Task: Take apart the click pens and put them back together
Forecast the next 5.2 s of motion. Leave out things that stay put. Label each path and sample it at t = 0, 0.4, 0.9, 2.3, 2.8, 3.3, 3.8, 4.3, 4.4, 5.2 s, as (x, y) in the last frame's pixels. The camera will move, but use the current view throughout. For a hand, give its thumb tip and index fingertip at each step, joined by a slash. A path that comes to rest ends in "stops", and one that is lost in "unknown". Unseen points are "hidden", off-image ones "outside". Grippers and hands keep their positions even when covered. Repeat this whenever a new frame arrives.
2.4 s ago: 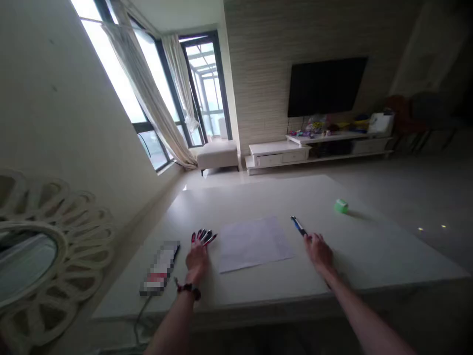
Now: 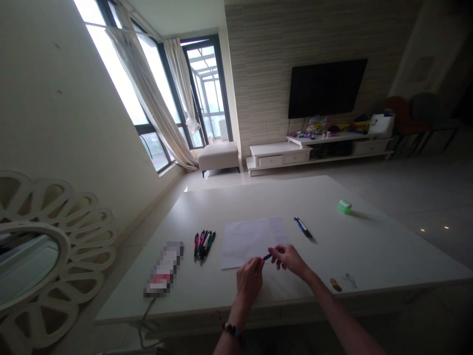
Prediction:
black pen grip section: (268, 256) (267, 256) (267, 257) (260, 254) (259, 250) stops
left hand: (262, 263)/(265, 264) (261, 263)/(265, 265) (261, 262)/(264, 265) (256, 262)/(259, 267) (254, 261)/(259, 257) stops
right hand: (269, 251)/(271, 256) (268, 254)/(269, 256) (269, 252)/(270, 254) (260, 253)/(261, 248) (256, 251)/(258, 246) (254, 252)/(256, 244) stops

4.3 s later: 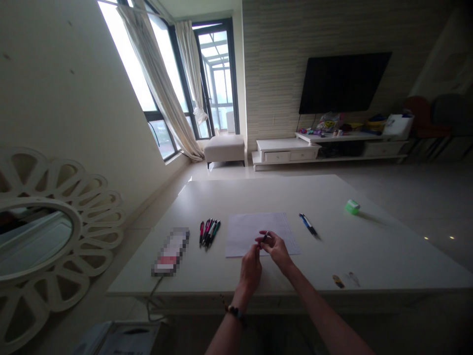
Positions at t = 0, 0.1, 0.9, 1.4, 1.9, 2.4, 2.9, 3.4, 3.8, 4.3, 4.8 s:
black pen grip section: (264, 239) (263, 240) (264, 239) (263, 238) (260, 239) (262, 230) (278, 233) (276, 238) (274, 243) stops
thin pen ink refill: hidden hidden hidden hidden hidden (258, 238) (259, 236) (258, 237) (259, 236) (259, 236) (282, 225)
right hand: (258, 243)/(260, 234) (258, 243)/(261, 235) (260, 241)/(261, 234) (261, 238)/(261, 230) (258, 239)/(260, 235) (260, 231)/(262, 220) (274, 231)/(275, 224) (263, 232)/(261, 236) (269, 223)/(267, 226) (274, 232)/(273, 235) (277, 221)/(276, 226)

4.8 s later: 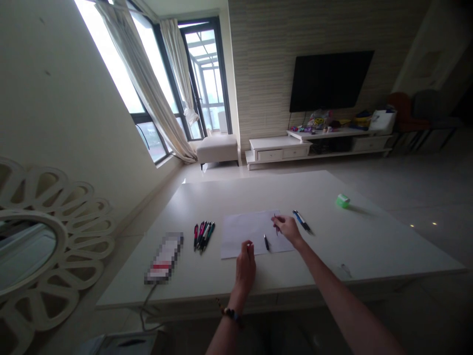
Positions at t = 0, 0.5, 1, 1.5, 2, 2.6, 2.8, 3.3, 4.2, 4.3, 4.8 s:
pink click pen (barrel): (249, 246) (244, 248) (256, 245) (256, 245) (255, 239) (268, 250) (264, 246) (262, 248) (258, 253) (254, 256) (255, 257)
thin pen ink refill: (276, 224) (274, 242) (274, 242) (274, 242) (272, 240) (279, 234) (285, 234) (278, 228) (261, 246) (255, 246) (256, 247)
left hand: (251, 247)/(252, 246) (250, 241)/(250, 244) (228, 243)/(225, 242) (224, 261)/(222, 265) (254, 244)/(253, 245) (265, 254)/(261, 252) (265, 254)/(263, 255) (259, 255)/(261, 252) (259, 257)/(262, 254) (256, 257)/(259, 254) (256, 257)/(259, 251)
right hand: (270, 220)/(269, 225) (300, 242)/(297, 244) (304, 239)/(300, 244) (302, 239)/(300, 248) (275, 246)/(278, 245) (276, 241)/(279, 244) (283, 237)/(284, 242) (276, 229)/(276, 234) (266, 248)/(264, 245) (275, 241)/(273, 238) (278, 239)/(277, 238)

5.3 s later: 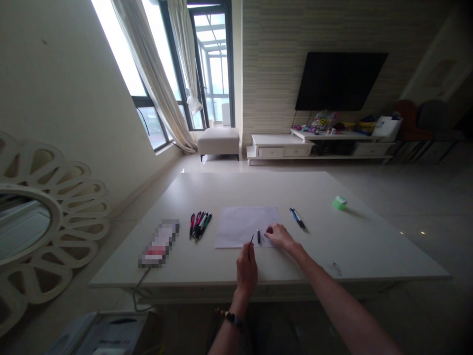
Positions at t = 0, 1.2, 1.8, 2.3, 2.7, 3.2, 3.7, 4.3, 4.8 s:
black pen grip section: (259, 237) (259, 237) (259, 237) (246, 235) (257, 220) (251, 235) (252, 239) (258, 244) (260, 243)
right hand: (266, 235)/(266, 234) (263, 229)/(261, 227) (258, 233)/(257, 232) (248, 231)/(253, 237) (257, 219)/(255, 225) (254, 233)/(253, 237) (256, 242)/(254, 244) (259, 244)/(258, 243) (260, 243)/(259, 244)

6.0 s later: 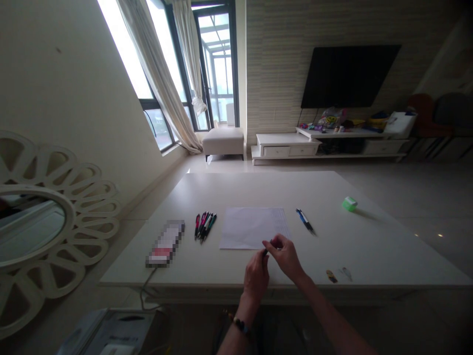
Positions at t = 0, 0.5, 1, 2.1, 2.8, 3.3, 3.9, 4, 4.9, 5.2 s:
pink click pen (barrel): (263, 254) (262, 255) (261, 253) (260, 253) (260, 253) (259, 254) (252, 252) (260, 250) (305, 217) (300, 224)
black pen grip section: (267, 249) (266, 250) (265, 249) (263, 248) (263, 247) (260, 248) (242, 236) (254, 237) (294, 228) (291, 234)
left hand: (266, 259)/(268, 252) (266, 258)/(268, 252) (265, 258)/(267, 252) (262, 255)/(265, 249) (262, 256)/(265, 250) (261, 255)/(264, 250) (246, 241)/(258, 241) (255, 242)/(267, 242) (251, 239)/(253, 229) (246, 252)/(250, 239)
right hand: (266, 242)/(272, 249) (267, 246)/(267, 245) (266, 245)/(268, 247) (264, 244)/(261, 242) (262, 245)/(262, 244) (262, 244)/(257, 244) (269, 264)/(264, 249) (270, 268)/(261, 256) (314, 211)/(306, 216) (306, 213)/(305, 223)

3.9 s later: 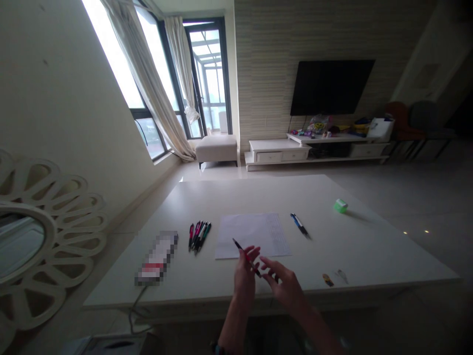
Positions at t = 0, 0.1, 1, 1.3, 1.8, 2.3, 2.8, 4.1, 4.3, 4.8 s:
pink click pen (barrel): (249, 261) (256, 259) (299, 221) (294, 229) (292, 229) (297, 237) (299, 239) (291, 227) (295, 229) (307, 221)
black pen grip section: (238, 246) (250, 246) (289, 233) (286, 239) (284, 235) (282, 234) (287, 242) (290, 240) (296, 247) (305, 239)
left hand: (243, 251)/(254, 250) (251, 251)/(263, 250) (248, 248)/(249, 237) (243, 262)/(247, 247) stops
right hand: (266, 274)/(260, 258) (267, 278)/(258, 265) (308, 216)/(300, 222) (300, 218)/(301, 229) (293, 220)/(287, 222) (282, 231)/(279, 235) (284, 237)/(281, 239) (287, 233)/(292, 221) (291, 234)/(295, 220) (305, 224)/(305, 222)

